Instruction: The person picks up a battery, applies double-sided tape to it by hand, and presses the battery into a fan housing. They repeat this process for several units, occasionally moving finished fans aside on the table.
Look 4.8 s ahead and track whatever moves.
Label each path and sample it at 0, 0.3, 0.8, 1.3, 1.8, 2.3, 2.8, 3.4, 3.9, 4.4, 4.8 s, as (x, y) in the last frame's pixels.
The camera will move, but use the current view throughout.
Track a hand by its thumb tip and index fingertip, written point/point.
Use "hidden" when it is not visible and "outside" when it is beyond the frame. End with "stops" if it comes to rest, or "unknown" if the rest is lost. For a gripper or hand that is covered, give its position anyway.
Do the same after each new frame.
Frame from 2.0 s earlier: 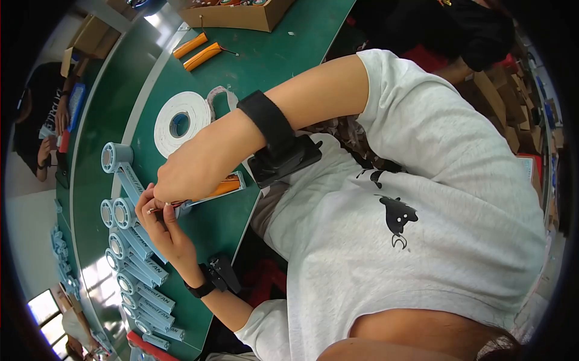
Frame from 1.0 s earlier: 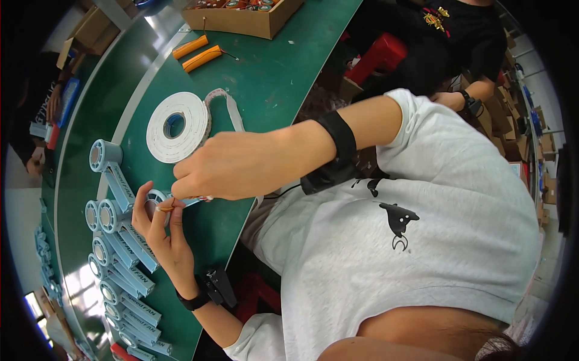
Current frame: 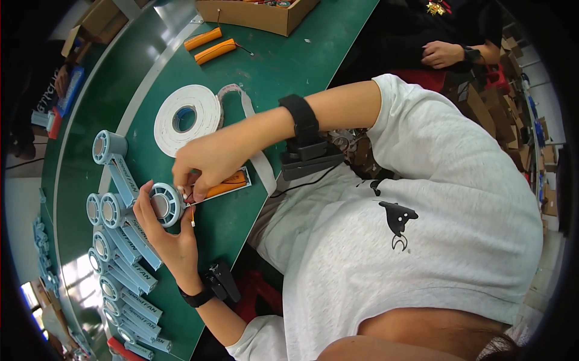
light blue handheld fan housing: (190, 196) (161, 175) (81, 51) outside stops
orange battery with wires: (223, 185) (190, 154) (101, 47) outside outside outside outside hidden hidden hidden hidden
white double-sided tape roll: (186, 120) (186, 120) (186, 120) (186, 120) (141, 139) (89, 172) (111, 165) (201, 99) stops
orange battery with wires: (215, 51) (215, 51) (215, 51) (215, 51) (227, 67) (238, 93) (122, 101) outside (207, 78) (195, 154) (209, 158)
light blue handheld fan housing: (117, 163) (117, 163) (117, 163) (117, 163) (117, 163) (117, 163) (117, 163) (117, 163) (175, 186) (190, 180) (179, 179)
left hand: (186, 209)/(149, 185) (173, 213)/(129, 196) (70, 109)/(53, 93) (136, 137)/(118, 101) (179, 158)/(141, 142) (129, 169)/(90, 174) (158, 155)/(118, 159) (155, 125)/(134, 93) (157, 198)/(130, 183) (181, 190)/(177, 177) (169, 184)/(167, 178)
right hand: (203, 203)/(186, 202) (198, 197)/(168, 188) (181, 55)/(181, 42) (221, 51)/(223, 48) (196, 86)/(212, 89) (225, 129)/(226, 120) (107, 98)/(107, 92) outside (203, 93)/(181, 70) (209, 171)/(192, 158) (210, 173)/(197, 169)

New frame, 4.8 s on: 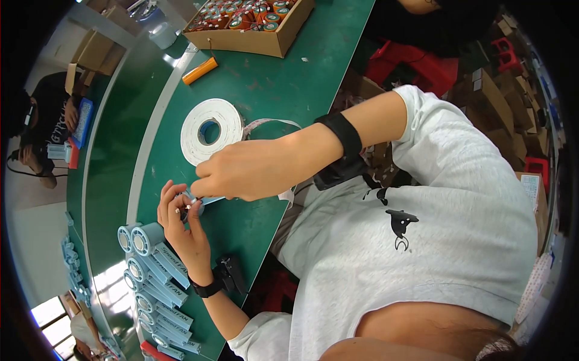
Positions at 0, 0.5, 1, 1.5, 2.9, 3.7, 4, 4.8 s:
orange battery with wires: (226, 183) (238, 182) (229, 182) (217, 182) (218, 193) (224, 168) (227, 154) (242, 178)
light blue handheld fan housing: (203, 200) (216, 196) (205, 200) (202, 195) (202, 204) (208, 194) (214, 189) (213, 188)
left hand: (195, 205)/(193, 200) (199, 203)/(184, 185) (200, 208)/(195, 184) (199, 204)/(196, 183) (207, 202)/(195, 184) (213, 199)/(209, 192) (213, 201)/(212, 195) (207, 203)/(177, 186)
right hand: (227, 195)/(216, 192) (213, 189)/(208, 182) (226, 191)/(218, 188) (228, 184)/(216, 178) (225, 199)/(225, 182) (229, 196)/(222, 185) (235, 180)/(219, 167) (233, 188)/(223, 190)

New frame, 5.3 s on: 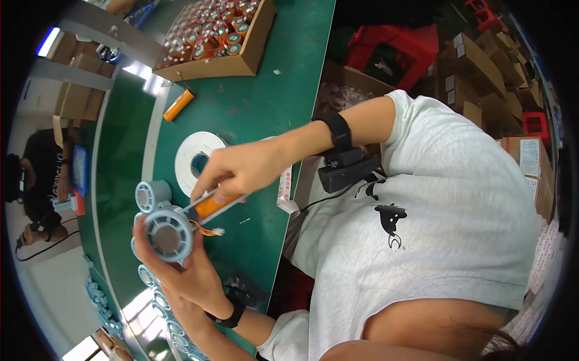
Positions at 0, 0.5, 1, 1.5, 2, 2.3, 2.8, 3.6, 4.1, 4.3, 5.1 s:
orange battery with wires: (217, 202) (171, 128) (135, 47) (135, 47) (135, 47) (135, 47) (135, 47) hidden hidden hidden hidden
light blue handheld fan housing: (188, 219) (121, 136) (166, 18) stops
bunch of orange batteries: hidden hidden (211, 45) (211, 45) (211, 45) (211, 45) (211, 51) (179, 96) (202, 110) (194, 107) (207, 100)
left hand: (191, 231)/(138, 225) (182, 215)/(145, 207) (174, 225)/(164, 221) (203, 213)/(200, 213) (213, 217)/(214, 218) (193, 245)/(196, 240) (185, 250)/(192, 245) (194, 244)/(198, 241) (220, 296)/(227, 290) (262, 309)/(268, 305) (128, 170)/(124, 180)
right hand: (212, 201)/(197, 203) (124, 146)/(128, 145) (189, 166)/(176, 226) (258, 225)/(208, 209) (203, 184)/(182, 146) (198, 53)/(186, 23) (196, 60)/(203, 44) (130, 99)/(146, 77) (177, 108)/(189, 84) (204, 122)/(218, 104) (258, 126)/(251, 92)

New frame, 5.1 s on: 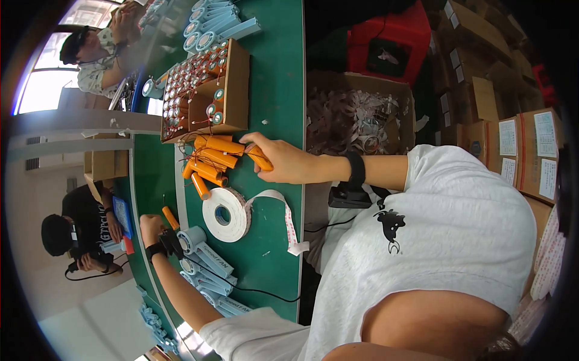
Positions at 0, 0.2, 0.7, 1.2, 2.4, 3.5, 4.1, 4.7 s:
white double-sided tape roll: (225, 214) (225, 214) (225, 214) (226, 213) (189, 294) (217, 260) (245, 231) (245, 231)
orange battery with wires: (171, 218) (169, 207) (185, 159) stops
orange battery with wires: (260, 158) (261, 170) (264, 162) (260, 183) (230, 215) (199, 225) (213, 147) (231, 176)
left hand: (165, 214)/(163, 222) (170, 207)/(165, 215) (180, 164)/(176, 158) (251, 223)/(227, 221) (212, 282)/(187, 297) (244, 250)/(224, 259) (177, 254)/(161, 243) (177, 291)/(156, 294)
right hand: (257, 173)/(244, 145) (265, 180)/(249, 159) (262, 166)/(248, 165) (248, 196)/(259, 185) (205, 205)/(205, 218) (183, 225)/(182, 223) (207, 138)/(191, 123) (237, 181)/(219, 163)

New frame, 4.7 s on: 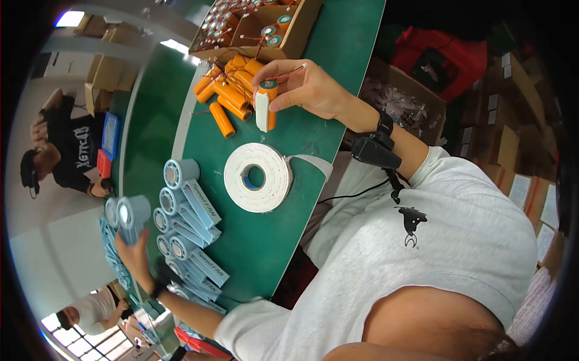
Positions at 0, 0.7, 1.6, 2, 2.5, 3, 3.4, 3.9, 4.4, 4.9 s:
orange battery with wires: (266, 105) (276, 154) (276, 173) (279, 183) (268, 243) (264, 263) (272, 251) (278, 244) (284, 237) (269, 248)
light blue handheld fan housing: (135, 217) (250, 263) (250, 263) (250, 263) (258, 251) (240, 251) (253, 248) (250, 256) (259, 252) (254, 253)
light blue handheld fan housing: (116, 218) (222, 279) stops
left hand: (146, 233)/(121, 232) (208, 290)/(192, 286) (224, 292)/(225, 290) (240, 339)/(232, 341) (251, 262)/(236, 241) (255, 257)/(253, 244) (258, 256)/(254, 252) (253, 255)/(248, 254) (232, 255)/(232, 254) (237, 253)/(235, 248)
right hand: (272, 113)/(258, 86) (276, 161)/(268, 133) (277, 178)/(266, 154) (277, 187)/(257, 161) (267, 248)/(253, 240) (271, 268)/(260, 268) (285, 252)/(276, 255) (286, 249)/(270, 255) (269, 245)/(262, 244) (275, 253)/(271, 248)

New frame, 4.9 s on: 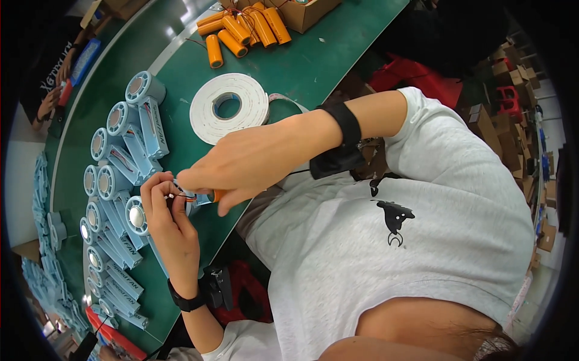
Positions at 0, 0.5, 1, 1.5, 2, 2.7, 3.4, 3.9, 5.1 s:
orange battery with wires: (220, 194) (229, 193) (237, 188) (239, 182) (243, 172) (227, 181) hidden hidden hidden
light blue handheld fan housing: (199, 198) (203, 197) (205, 198) (202, 197) (205, 195) (202, 193) (189, 202) (203, 195) (124, 53)
left hand: (175, 198)/(175, 190) (176, 200)/(175, 193) (189, 208)/(179, 183) (191, 212)/(186, 179) (186, 212)/(189, 182) (184, 212)/(179, 185) (186, 212)/(184, 180) (187, 214)/(189, 183) (167, 160)/(154, 92)
right hand: (225, 204)/(223, 193) (235, 197)/(230, 194) (228, 185)/(210, 189) (245, 202)/(232, 199) (245, 181)/(224, 173) (204, 194)/(181, 191) (223, 195)/(213, 191) (234, 183)/(222, 183) (123, 58)/(133, 62)

